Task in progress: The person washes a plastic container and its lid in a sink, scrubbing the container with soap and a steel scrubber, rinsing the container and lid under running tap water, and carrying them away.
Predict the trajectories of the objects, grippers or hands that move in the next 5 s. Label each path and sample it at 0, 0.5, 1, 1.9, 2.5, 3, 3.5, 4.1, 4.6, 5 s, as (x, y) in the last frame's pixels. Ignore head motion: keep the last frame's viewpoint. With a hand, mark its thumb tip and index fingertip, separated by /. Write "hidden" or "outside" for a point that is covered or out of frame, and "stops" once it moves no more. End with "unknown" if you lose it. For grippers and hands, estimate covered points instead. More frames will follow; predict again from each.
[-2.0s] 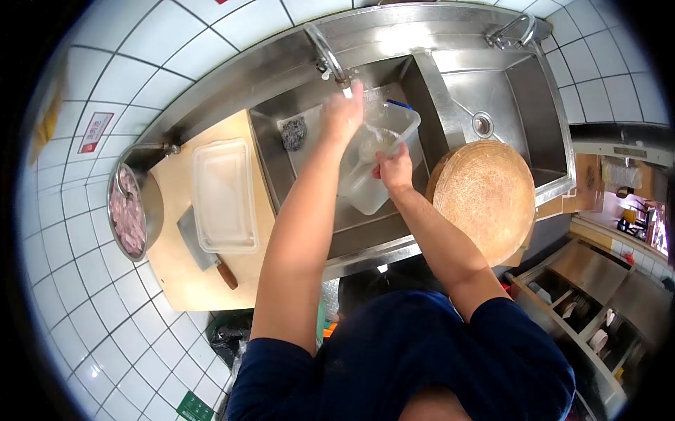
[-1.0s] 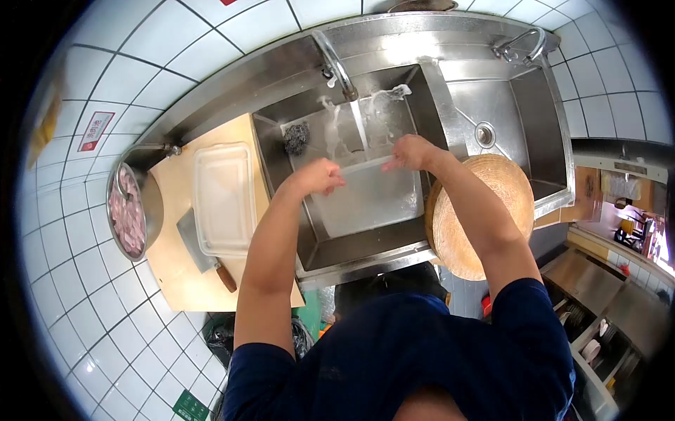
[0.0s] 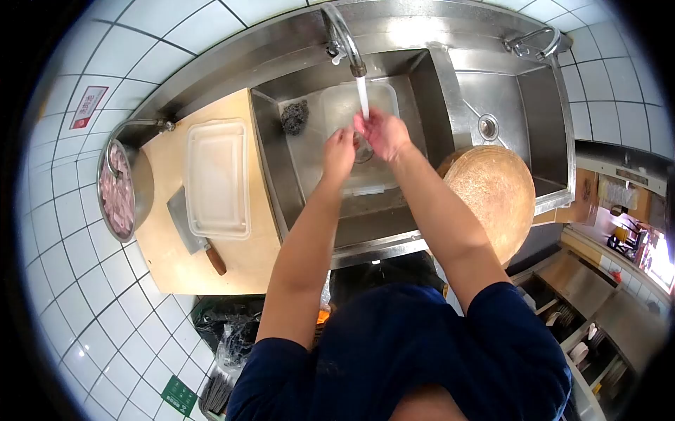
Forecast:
clear plastic container with blue handles: (360, 135) (360, 135) (360, 135) (360, 135) (359, 158) (359, 173) (358, 163) (355, 176) (365, 173) (367, 166)
left hand: (349, 129)/(357, 132) (345, 84)/(356, 84) (355, 90)/(351, 89) (377, 95)/(363, 86) (323, 182)/(315, 161) (313, 161)/(320, 154) (309, 140)/(310, 132) (345, 189)/(339, 185) (340, 172)/(332, 174) (343, 154)/(333, 159)
right hand: (373, 107)/(363, 110) (358, 102)/(348, 101) (379, 80)/(353, 87) (387, 79)/(357, 84) (398, 153)/(400, 127) (395, 146)/(399, 145) (387, 145)/(391, 146) (389, 160)/(395, 132) (385, 152)/(397, 142) (386, 130)/(394, 116)

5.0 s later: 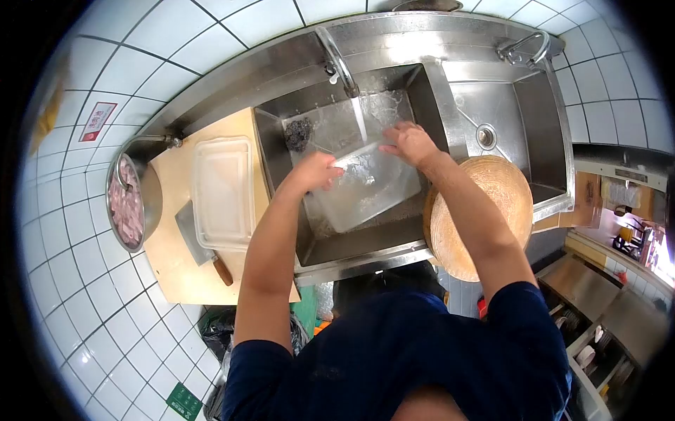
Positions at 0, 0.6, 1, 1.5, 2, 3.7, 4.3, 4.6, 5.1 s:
clear plastic container with blue handles: (365, 181) (332, 136) (340, 139) (331, 145) (348, 143) (340, 152) stops
left hand: (342, 170)/(333, 175) (329, 141)/(335, 136) (339, 151)/(344, 148) (311, 185)/(318, 187) (349, 152)/(346, 154) (346, 106)/(369, 110) (318, 159)/(328, 151) (296, 196)/(309, 191) (296, 199)/(308, 191)
right hand: (383, 145)/(390, 131) (360, 102)/(349, 102) (357, 104)/(347, 108) (349, 102)/(339, 105) (367, 91)/(363, 93) (353, 107)/(351, 112) (336, 129)/(321, 145) (315, 130)/(261, 192) (344, 142)/(290, 222)

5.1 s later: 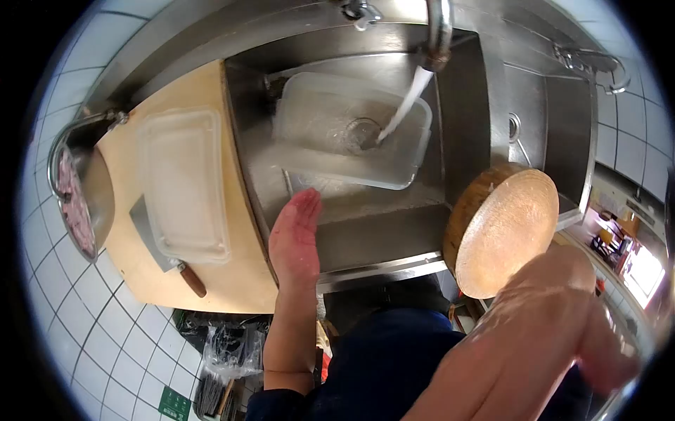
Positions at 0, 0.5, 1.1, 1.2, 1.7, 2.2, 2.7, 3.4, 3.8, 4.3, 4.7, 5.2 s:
translucent plastic lid: (184, 185) (184, 185) (188, 185) (190, 184) (194, 177) (300, 152) (368, 131) (352, 129) (357, 127) (373, 135) (326, 169) (179, 205)
left hand: (288, 210)/(304, 193) (301, 207)/(299, 183) (194, 259)/(177, 264) (197, 253)/(187, 255) (200, 245)/(200, 246) (256, 236)/(240, 222) (330, 186)/(300, 170) (346, 177)/(318, 155) (337, 186)/(332, 177) (331, 227)/(332, 210) (285, 256)/(269, 229) (180, 279)/(165, 277)
right hand: (583, 399)/outside outside (393, 61)/(381, 68) (379, 62)/(376, 73) (384, 70)/(372, 77) (401, 90)/(390, 95) (394, 101)/(396, 92) (397, 72)/(376, 79) (412, 6)/(382, 12) (446, 60)/(426, 67) (384, 135)/(365, 118) (359, 186)/(360, 173)

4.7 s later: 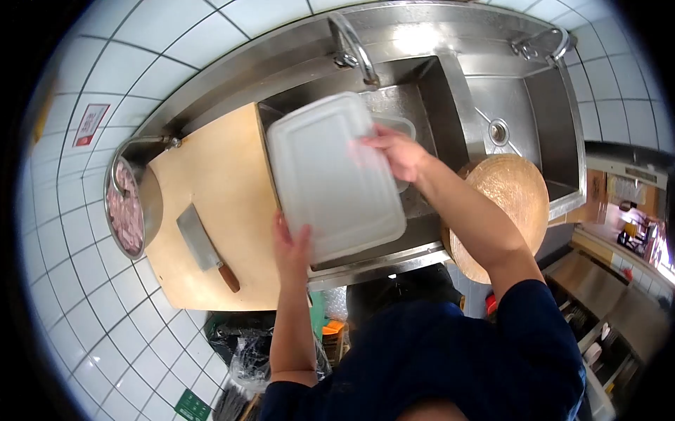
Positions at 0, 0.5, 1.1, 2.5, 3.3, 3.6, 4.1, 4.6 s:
clear plastic container with blue handles: (388, 142) (356, 150) (337, 141) (368, 155) (344, 171) (323, 177) (351, 174) (368, 186)
translucent plastic lid: (335, 177) (224, 211) (206, 211) stops
left hand: (304, 229)/(294, 212) (222, 257)/(208, 259) (300, 219)/(294, 212) (351, 177)/(348, 170) (331, 201)/(326, 194) (311, 212)/(309, 201) (242, 241)/(223, 245) (217, 236)/(222, 233)
right hand: (362, 139)/(353, 132) (366, 194)/(366, 184) (385, 156)/(368, 161) (383, 33)/(367, 44) (400, 51)/(394, 59) (405, 174)/(393, 180) (388, 201)/(376, 197) (411, 222)/(401, 216)

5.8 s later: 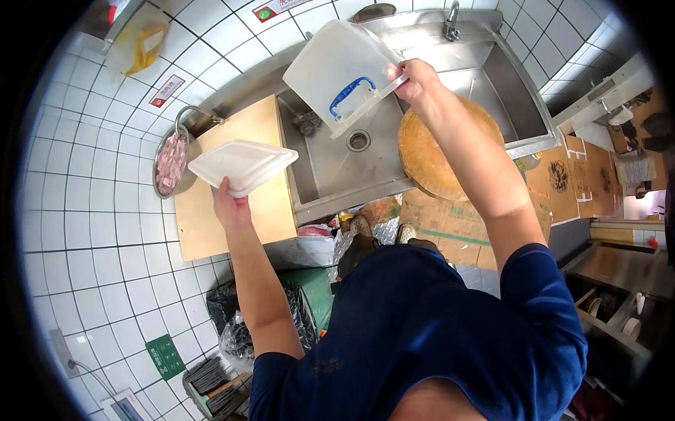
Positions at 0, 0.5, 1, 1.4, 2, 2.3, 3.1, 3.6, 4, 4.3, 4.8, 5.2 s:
clear plastic container with blue handles: (343, 77) (336, 80) (318, 88) (313, 94) (311, 98) (310, 99) (311, 101) (306, 109) (311, 127) (306, 121) (281, 137) (271, 116)
translucent plastic lid: (243, 166) (242, 165) (233, 164) (232, 166) (233, 168) (233, 168) (234, 169) (234, 170) (224, 177) (213, 176) (189, 177) (170, 205)
left hand: (225, 178)/(225, 172) (223, 177)/(223, 168) (214, 175)/(215, 167) (214, 175)/(213, 168) (216, 178)/(216, 170) (216, 177)/(216, 171) (217, 178)/(216, 171) (215, 180)/(215, 173) (208, 190)/(210, 182) (203, 194)/(205, 184) (190, 200)/(195, 194) (180, 232)/(187, 233)
right hand: (400, 63)/(395, 63) (394, 66)/(388, 67) (374, 73)/(370, 74) (364, 86)/(364, 79) (366, 82)/(359, 85) (363, 87)/(359, 83) (363, 88)/(357, 86) (358, 103)/(349, 99) (360, 144)/(357, 142) (356, 140)/(350, 137) (329, 144)/(321, 148) (302, 140)/(301, 139)

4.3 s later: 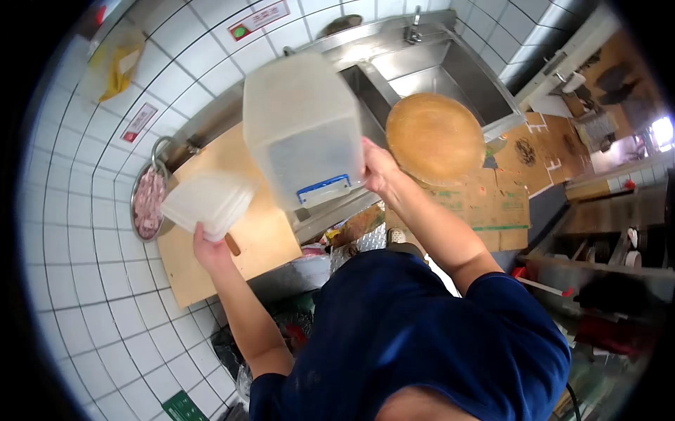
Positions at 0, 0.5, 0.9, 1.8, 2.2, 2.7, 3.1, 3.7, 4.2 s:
clear plastic container with blue handles: (304, 131) (280, 149) (262, 132) (156, 160) (197, 135) (203, 320) outside outside outside
translucent plastic lid: (207, 203) (180, 208) (162, 243) (101, 363) (245, 312) (371, 395) (516, 372) outside outside
left hand: (200, 223)/(200, 213) (188, 231)/(192, 224) (181, 269)/(189, 269) (145, 376)/(157, 384) (249, 331)/(250, 331) (412, 391)/(408, 390) (523, 365)/(525, 363) (549, 407)/(545, 408) outside
right hand: (357, 143)/(351, 141) (333, 150)/(324, 155) (298, 152)/(296, 152) (204, 119)/(200, 126) (243, 128)/(239, 127) (210, 266)/(208, 269) (398, 399)/(385, 406) (479, 418)/(481, 418) outside

